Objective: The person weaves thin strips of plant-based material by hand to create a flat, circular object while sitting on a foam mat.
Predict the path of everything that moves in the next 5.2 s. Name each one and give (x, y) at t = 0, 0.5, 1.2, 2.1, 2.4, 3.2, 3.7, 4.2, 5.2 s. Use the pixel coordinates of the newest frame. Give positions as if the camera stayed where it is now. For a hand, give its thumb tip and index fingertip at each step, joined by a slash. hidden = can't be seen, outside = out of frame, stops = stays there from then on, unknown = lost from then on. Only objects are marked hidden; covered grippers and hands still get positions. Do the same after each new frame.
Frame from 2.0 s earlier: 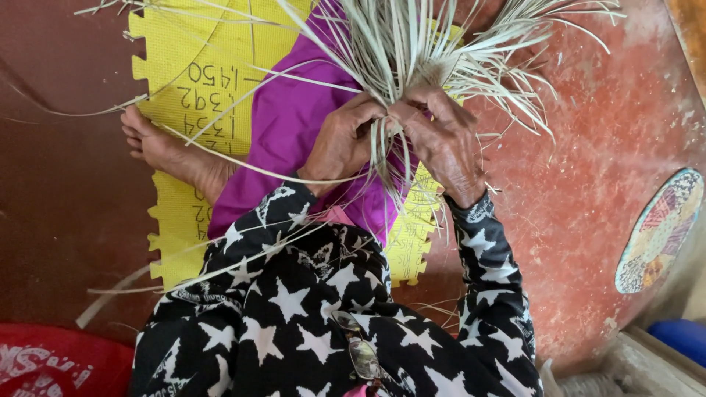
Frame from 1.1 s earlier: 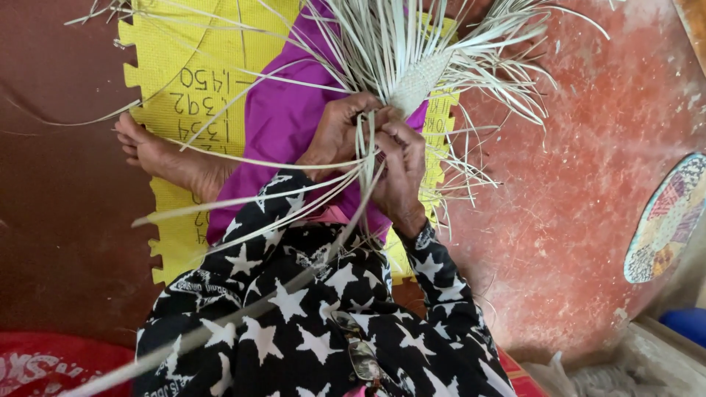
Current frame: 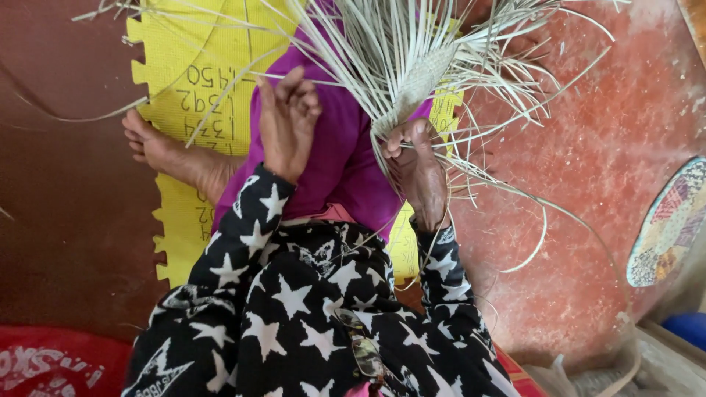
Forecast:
partly woven pale straw piece with loose strips: (415, 86) (416, 77) (418, 76) (417, 68) (410, 74) (416, 87) (417, 83) (416, 77) (411, 87)
left hand: (272, 80)/(309, 81) (373, 108)/(373, 99) (390, 110)/(383, 89) (369, 167)/(366, 144) (369, 113)/(362, 118) (379, 121)/(386, 123) (381, 127)/(391, 130) (390, 129)/(399, 125) (381, 132)/(389, 130)
right hand: (423, 125)/(409, 137) (425, 113)/(423, 113) (397, 128)/(389, 103) (397, 98)/(395, 90) (390, 105)/(383, 98) (406, 137)/(420, 123) (397, 125)/(391, 120) (397, 130)/(386, 111) (395, 134)/(385, 135)

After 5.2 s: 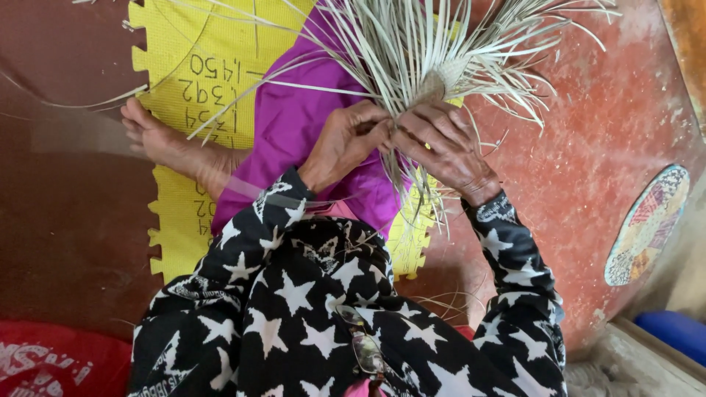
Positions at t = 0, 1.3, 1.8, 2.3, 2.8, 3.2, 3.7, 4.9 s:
partly woven pale straw piece with loose strips: (422, 84) (429, 89) (431, 85) (432, 87) (428, 91) (435, 92) (427, 99) (434, 81)
left hand: (390, 129)/(398, 126) (383, 119)/(393, 121) (392, 127)/(398, 127) (397, 128)/(395, 135) (390, 123)/(395, 124) (411, 125)/(407, 127) (343, 25)/(342, 43) (405, 112)/(389, 121)
right hand: (404, 131)/(393, 132) (402, 127)/(396, 122) (395, 123)/(390, 115) (399, 119)/(394, 115) (402, 133)/(396, 127) (382, 143)/(383, 130) (420, 144)/(425, 132) (410, 117)/(399, 95)

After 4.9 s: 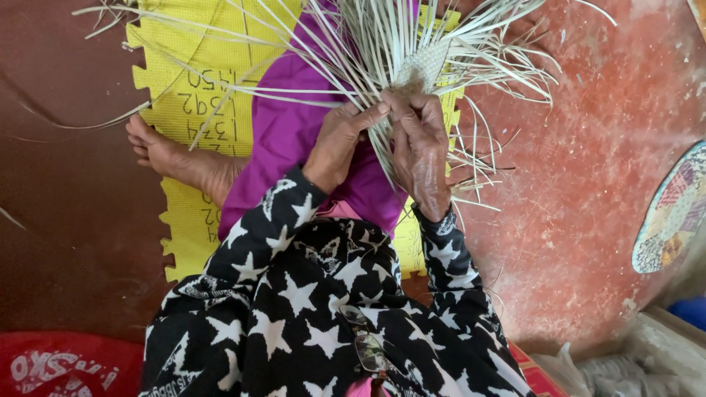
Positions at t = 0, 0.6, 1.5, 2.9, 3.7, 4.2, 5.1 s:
left hand: (390, 106)/(376, 117) (380, 93)/(366, 58) (362, 114)/(354, 129) (379, 124)/(392, 125) (377, 126)/(391, 123) (368, 121)/(382, 122) (368, 119)/(372, 127)
right hand: (392, 111)/(379, 90) (376, 107)/(378, 111) (406, 98)/(401, 99) (388, 115)/(379, 117) (388, 117)/(379, 105) (388, 119)/(376, 122) (382, 119)/(371, 118)

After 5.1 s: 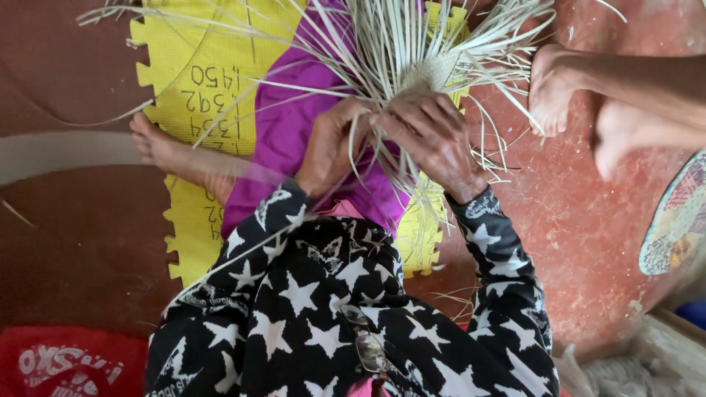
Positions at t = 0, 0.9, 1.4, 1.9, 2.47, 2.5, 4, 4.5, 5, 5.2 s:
left hand: (376, 117)/(380, 125) (384, 126)/(384, 128) (384, 119)/(382, 120) (379, 118)/(383, 119) (395, 105)/(392, 112) (388, 94)/(384, 100) (384, 102)/(378, 83) (384, 111)/(380, 70) (377, 139)/(366, 122) (362, 132)/(366, 132)
right hand: (390, 117)/(379, 116) (392, 113)/(386, 111) (392, 110)/(390, 109) (399, 122)/(389, 127) (365, 154)/(364, 157) (377, 154)/(376, 153) (392, 104)/(389, 88) (374, 112)/(372, 115) (405, 95)/(397, 91) (397, 96)/(398, 85)

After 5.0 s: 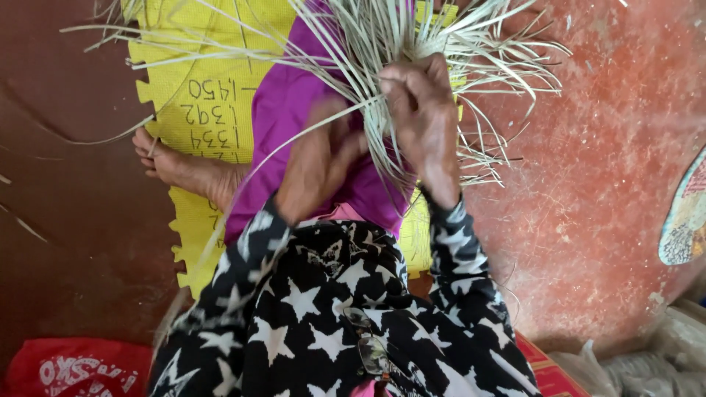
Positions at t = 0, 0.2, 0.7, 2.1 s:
left hand: (365, 136)/(354, 119) (349, 129)/(354, 129) (358, 114)/(363, 124) (381, 128)/(388, 133)
right hand: (389, 89)/(381, 86) (385, 91)/(384, 80) (390, 134)/(414, 90) (402, 113)/(389, 110)

